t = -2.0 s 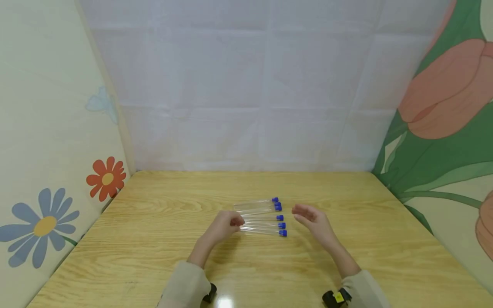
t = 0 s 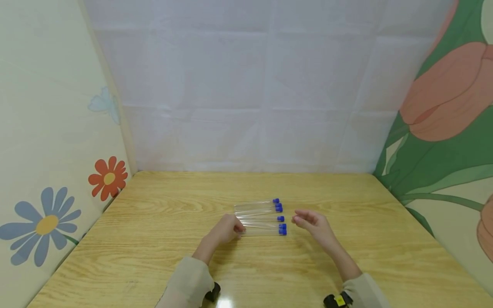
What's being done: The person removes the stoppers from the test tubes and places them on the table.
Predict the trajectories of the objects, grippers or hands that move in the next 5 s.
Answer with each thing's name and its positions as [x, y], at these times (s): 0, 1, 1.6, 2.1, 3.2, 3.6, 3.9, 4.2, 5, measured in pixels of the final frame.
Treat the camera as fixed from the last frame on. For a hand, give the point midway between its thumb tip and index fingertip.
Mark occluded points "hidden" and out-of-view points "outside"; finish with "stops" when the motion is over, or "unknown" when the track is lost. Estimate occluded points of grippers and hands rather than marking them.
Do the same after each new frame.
clear test tube: [258, 232] [259, 228] [262, 224] [260, 224] [268, 212] stops
blue stopper: [283, 232] [286, 230] [289, 225] [286, 227] [299, 211] stops
left hand: [246, 238] [247, 233] [249, 228] [249, 224] [252, 215] stops
right hand: [300, 218] [300, 219] [302, 218] [303, 217] [307, 215] [306, 214] [307, 209] [311, 206] [301, 213]

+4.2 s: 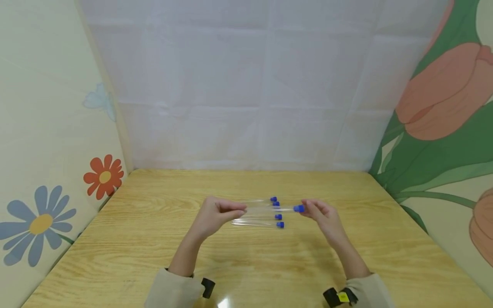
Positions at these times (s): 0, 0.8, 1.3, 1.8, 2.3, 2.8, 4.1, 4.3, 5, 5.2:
right hand: [309, 204] [300, 211] [298, 214] [299, 215] [299, 216] [300, 217] [300, 221] [299, 220] [300, 216] [300, 215]

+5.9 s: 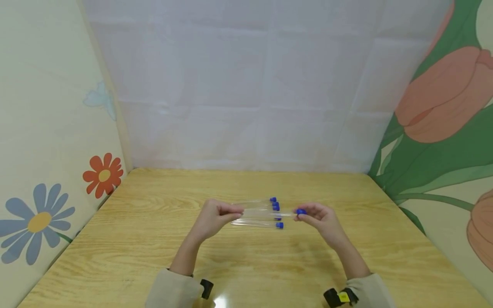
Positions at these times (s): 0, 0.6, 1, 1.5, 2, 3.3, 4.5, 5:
clear test tube: [265, 214] [262, 217] [259, 220] [259, 222] [258, 225] [256, 226] stops
left hand: [246, 216] [246, 218] [246, 221] [246, 223] [246, 224] [243, 226] [240, 231] [239, 232]

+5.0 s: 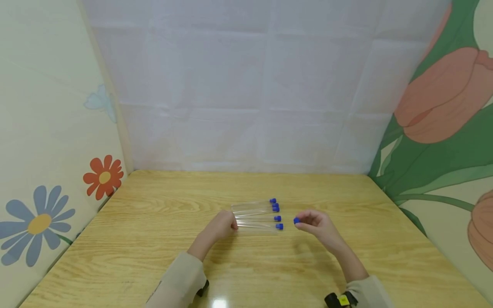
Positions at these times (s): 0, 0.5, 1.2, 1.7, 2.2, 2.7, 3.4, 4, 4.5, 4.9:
blue stopper: [297, 221] [297, 222] [296, 223] [294, 224] [293, 225] [290, 226] [289, 230] [287, 235] stops

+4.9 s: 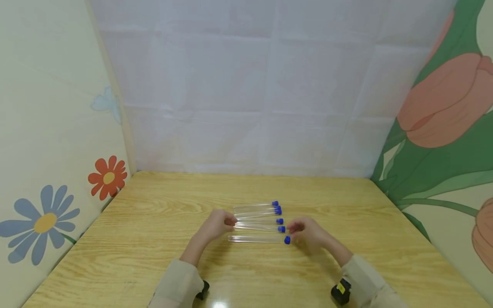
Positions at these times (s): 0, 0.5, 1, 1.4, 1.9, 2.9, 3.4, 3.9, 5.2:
clear test tube: [257, 227] [257, 227] [257, 227] [257, 227] [257, 227] [257, 229] [258, 228] [259, 226] [257, 216]
blue stopper: [281, 229] [281, 229] [281, 229] [281, 229] [281, 227] [282, 232] [282, 232] [285, 228] [283, 218]
left hand: [238, 229] [239, 222] [244, 224] [246, 228] [246, 230] [246, 232] [246, 231] [250, 227] [248, 218]
right hand: [294, 236] [297, 225] [295, 227] [295, 227] [295, 229] [294, 231] [294, 231] [294, 231] [303, 214]

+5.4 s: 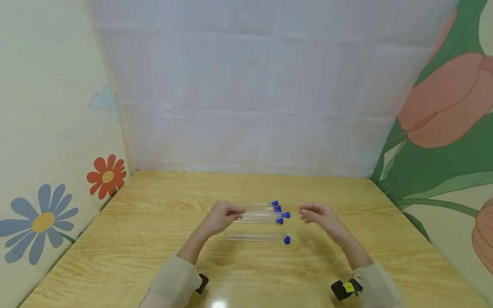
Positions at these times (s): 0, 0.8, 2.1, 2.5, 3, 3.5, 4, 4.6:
clear test tube: [259, 214] [267, 216] [273, 216] [273, 214] [272, 214] [273, 214] [272, 214] [271, 218]
blue stopper: [286, 215] [297, 217] [303, 215] [304, 213] [303, 214] [304, 214] [304, 215] [305, 219]
left hand: [248, 216] [254, 218] stops
right hand: [306, 212] [306, 211] [305, 218] [307, 217] [306, 217] [307, 218] [307, 218] [308, 223]

